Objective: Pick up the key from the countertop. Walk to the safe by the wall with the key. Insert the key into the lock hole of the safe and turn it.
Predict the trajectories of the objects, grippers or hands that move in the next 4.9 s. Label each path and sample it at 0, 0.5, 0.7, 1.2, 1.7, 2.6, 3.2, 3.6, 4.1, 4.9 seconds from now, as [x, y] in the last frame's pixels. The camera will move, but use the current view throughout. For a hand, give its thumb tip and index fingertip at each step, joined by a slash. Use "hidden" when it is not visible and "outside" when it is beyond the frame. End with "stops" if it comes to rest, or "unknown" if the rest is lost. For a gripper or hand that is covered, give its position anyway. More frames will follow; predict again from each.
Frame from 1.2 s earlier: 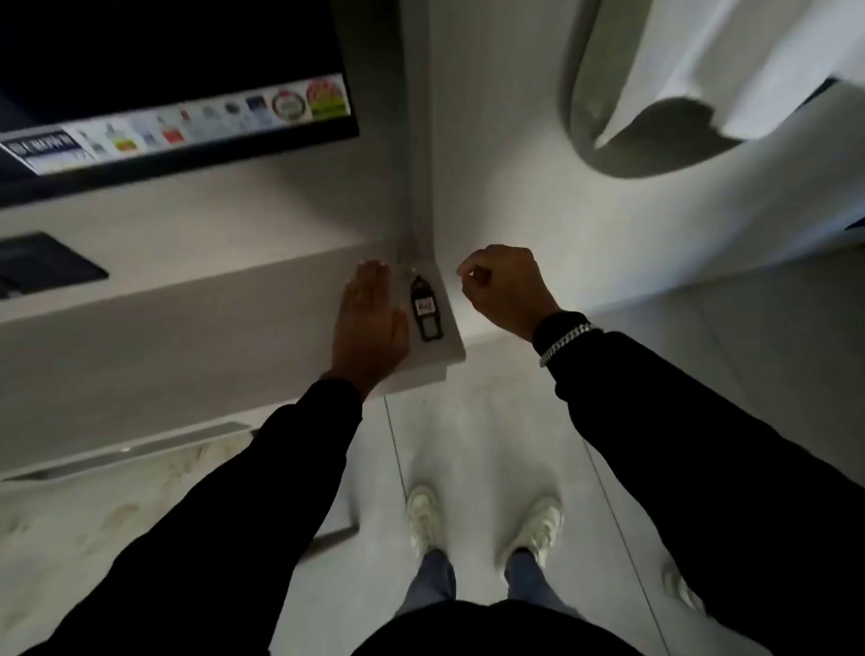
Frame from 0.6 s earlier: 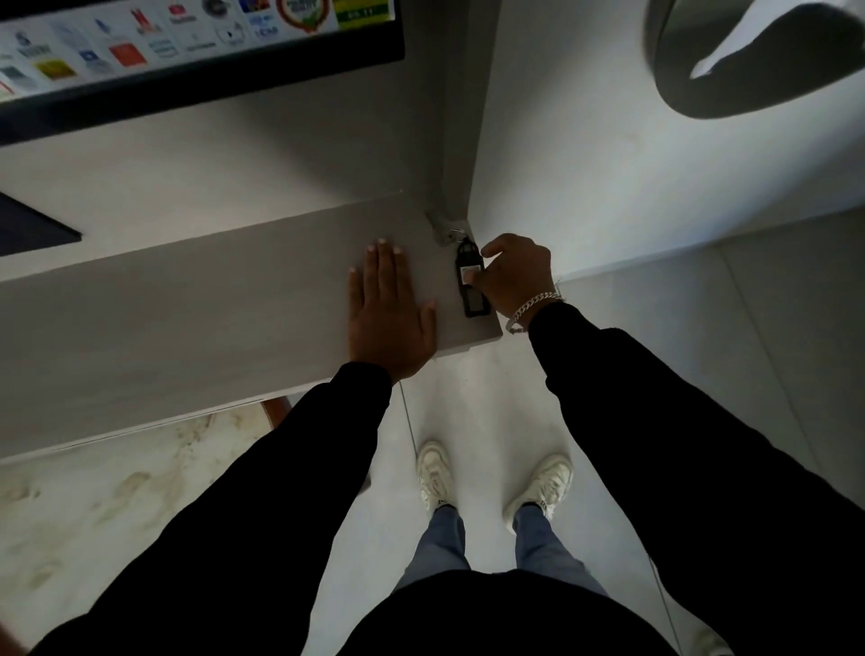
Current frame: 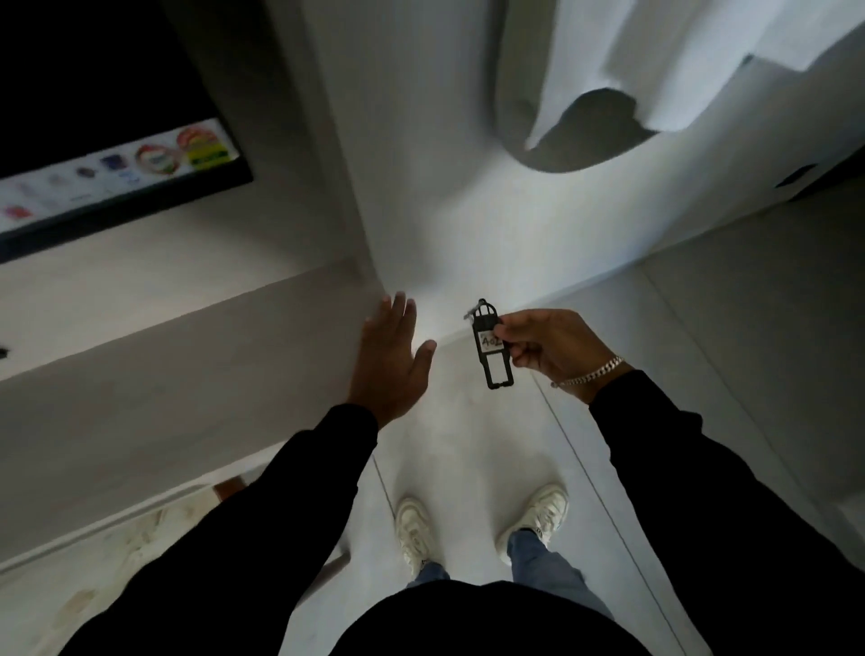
key with black numbered key tag: [489, 342] [852, 306] outside outside outside outside outside outside outside outside
left hand: [428, 342]/[407, 302] [787, 283]/[774, 230] outside outside outside outside outside outside outside outside
right hand: [496, 336]/[494, 330] [849, 303]/[845, 295] outside outside outside outside outside outside outside outside

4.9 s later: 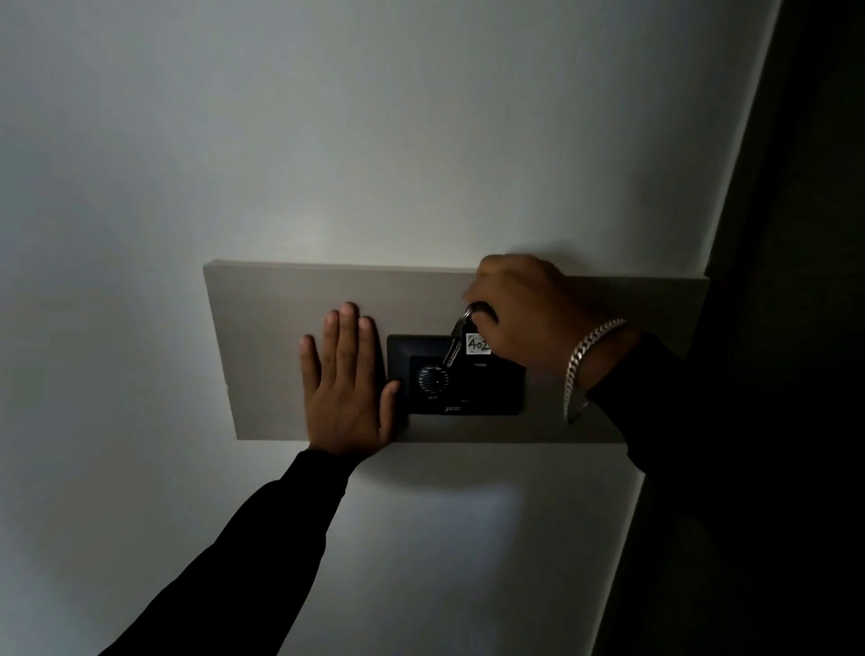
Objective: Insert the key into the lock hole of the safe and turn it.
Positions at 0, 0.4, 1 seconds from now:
right hand: [479, 302]/[478, 307] [494, 302]/[488, 292] [490, 313]/[486, 305]

